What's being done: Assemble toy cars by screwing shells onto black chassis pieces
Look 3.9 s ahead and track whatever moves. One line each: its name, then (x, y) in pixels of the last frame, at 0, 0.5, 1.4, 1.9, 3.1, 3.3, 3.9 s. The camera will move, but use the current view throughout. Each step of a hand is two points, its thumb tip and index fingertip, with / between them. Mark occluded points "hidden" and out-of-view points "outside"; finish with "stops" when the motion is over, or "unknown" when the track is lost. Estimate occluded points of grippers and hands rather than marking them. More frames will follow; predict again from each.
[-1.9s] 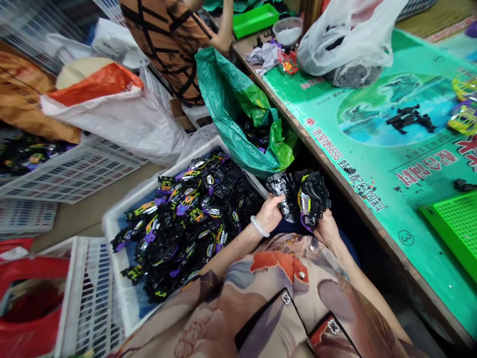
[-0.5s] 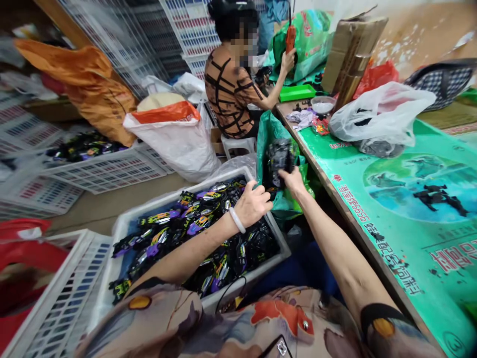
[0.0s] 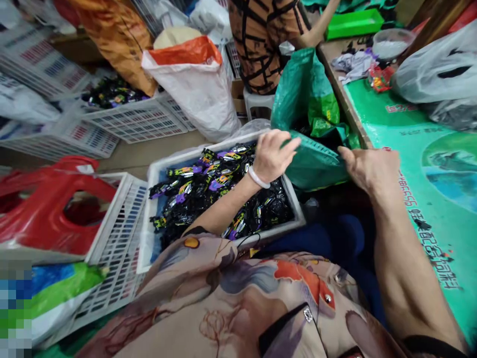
black and purple toy car: hidden hidden (300, 206) (305, 207) (329, 218) hidden hidden
black and purple toy car: hidden hidden hidden (274, 200) (310, 213) hidden hidden
left hand: (292, 151)/(292, 142) (255, 208)/(250, 206) (261, 194)/(256, 189) (270, 198)/(267, 191) (303, 208)/(301, 189) (321, 213)/(316, 187) (317, 159)/(318, 137)
right hand: (344, 150)/(353, 159) (292, 226)/(290, 229) (301, 210)/(303, 205) (305, 210)/(308, 206) (327, 222)/(314, 219) unknown

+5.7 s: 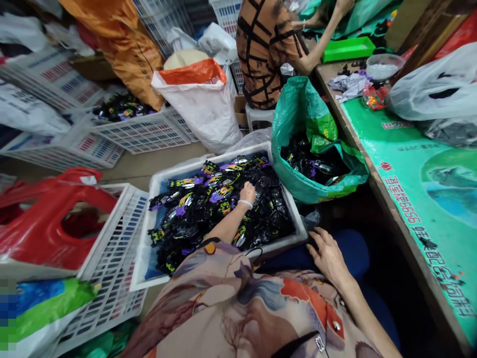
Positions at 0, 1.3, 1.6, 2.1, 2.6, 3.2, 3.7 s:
black and purple toy car: hidden (333, 223) (348, 235) (359, 241) (356, 250) (380, 237) (330, 166)
black and purple toy car: hidden (290, 242) (308, 242) (324, 246) (327, 245) (337, 222) (311, 153)
left hand: (256, 190)/(258, 191) (289, 230)/(287, 231) (307, 226)/(304, 228) (326, 231)/(320, 216) (332, 231)/(327, 220) (332, 206)/(334, 196) (311, 145)/(311, 140)
right hand: (311, 243)/(308, 234) (337, 230)/(339, 210) (354, 242)/(357, 220) (363, 252)/(371, 230) (362, 260)/(371, 236) (391, 250)/(394, 228) (336, 164)/(344, 154)

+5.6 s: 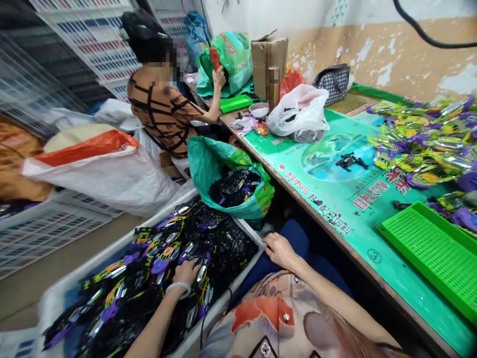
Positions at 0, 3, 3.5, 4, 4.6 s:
black and purple toy cars: hidden (253, 173) (238, 182) (243, 184) hidden
left hand: (199, 265)/(197, 270) (214, 166)/(215, 160) unknown
right hand: (265, 249)/(262, 246) (258, 167)/(255, 164) (238, 185)/(237, 182) (254, 178)/(256, 168) (265, 166)/(264, 160)

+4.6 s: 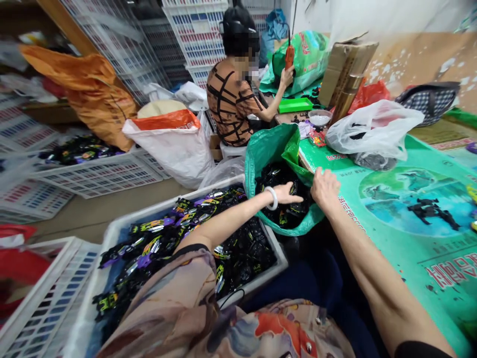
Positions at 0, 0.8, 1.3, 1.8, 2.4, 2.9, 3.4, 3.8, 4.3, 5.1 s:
green woven sack: (282, 179) (283, 178) (291, 175) (292, 176) (292, 178) (287, 186) stops
black and purple toy car: hidden hidden hidden hidden hidden (245, 237) (254, 243) (253, 247) (273, 268) (294, 271)
black and purple toy car: hidden hidden hidden hidden (226, 214) (226, 214) (226, 214) (228, 215) (245, 216) (240, 216)
right hand: (318, 183)/(318, 175) (332, 178)/(329, 176) (335, 177)/(333, 172) (338, 181)/(336, 175) (334, 183)/(333, 178) (288, 230)/(292, 215) (259, 254)/(266, 232) (268, 259)/(274, 235) (288, 286)/(294, 248) (312, 287)/(318, 252)

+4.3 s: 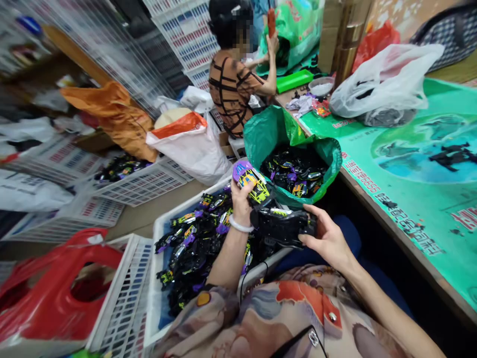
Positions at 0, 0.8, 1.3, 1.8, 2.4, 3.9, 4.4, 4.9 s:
black and purple toy car: (285, 225) (305, 226) (316, 224) (304, 160) hidden hidden hidden hidden
black and purple toy car: (255, 187) (250, 187) (256, 189) (276, 151) hidden hidden hidden hidden
left hand: (251, 182)/(241, 172) (255, 190)/(278, 176) (259, 188)/(280, 182) (270, 143)/(256, 132) (245, 259)/(239, 253) (238, 213)/(236, 213) (243, 222)/(240, 220) (261, 230)/(263, 220)
right hand: (299, 236)/(302, 207) (322, 235)/(326, 209) (335, 231)/(341, 208) (311, 176)/(324, 159) (324, 213)/(327, 205) (304, 233)/(301, 229) (306, 234)/(304, 230) (292, 221)/(292, 211)

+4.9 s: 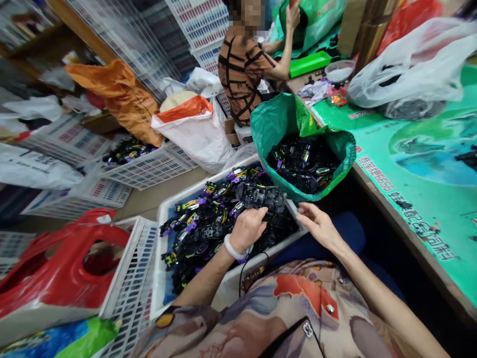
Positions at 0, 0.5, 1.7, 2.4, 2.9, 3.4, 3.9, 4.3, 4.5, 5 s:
black and purple toy car: (265, 199) (307, 181) (391, 142) (297, 163) (303, 164) hidden hidden hidden hidden hidden
black and purple toy car: hidden (278, 206) (276, 133) (275, 162) hidden hidden hidden hidden hidden hidden
left hand: (264, 222)/(267, 212) (282, 220)/(294, 215) (284, 153)/(292, 147) (261, 173)/(250, 162) (268, 156)/(257, 145) (225, 225)/(222, 222) (220, 243)/(219, 228) (223, 229)/(222, 226) (231, 222)/(229, 219) (235, 202)/(233, 210)
right hand: (298, 216)/(297, 206) (324, 195)/(332, 186) (396, 172)/(434, 162) (300, 158)/(305, 161) (299, 162)/(302, 157) (314, 216)/(314, 205) (303, 227)/(301, 221) (305, 231)/(302, 225) (301, 235)/(299, 229) (299, 234)/(296, 230)

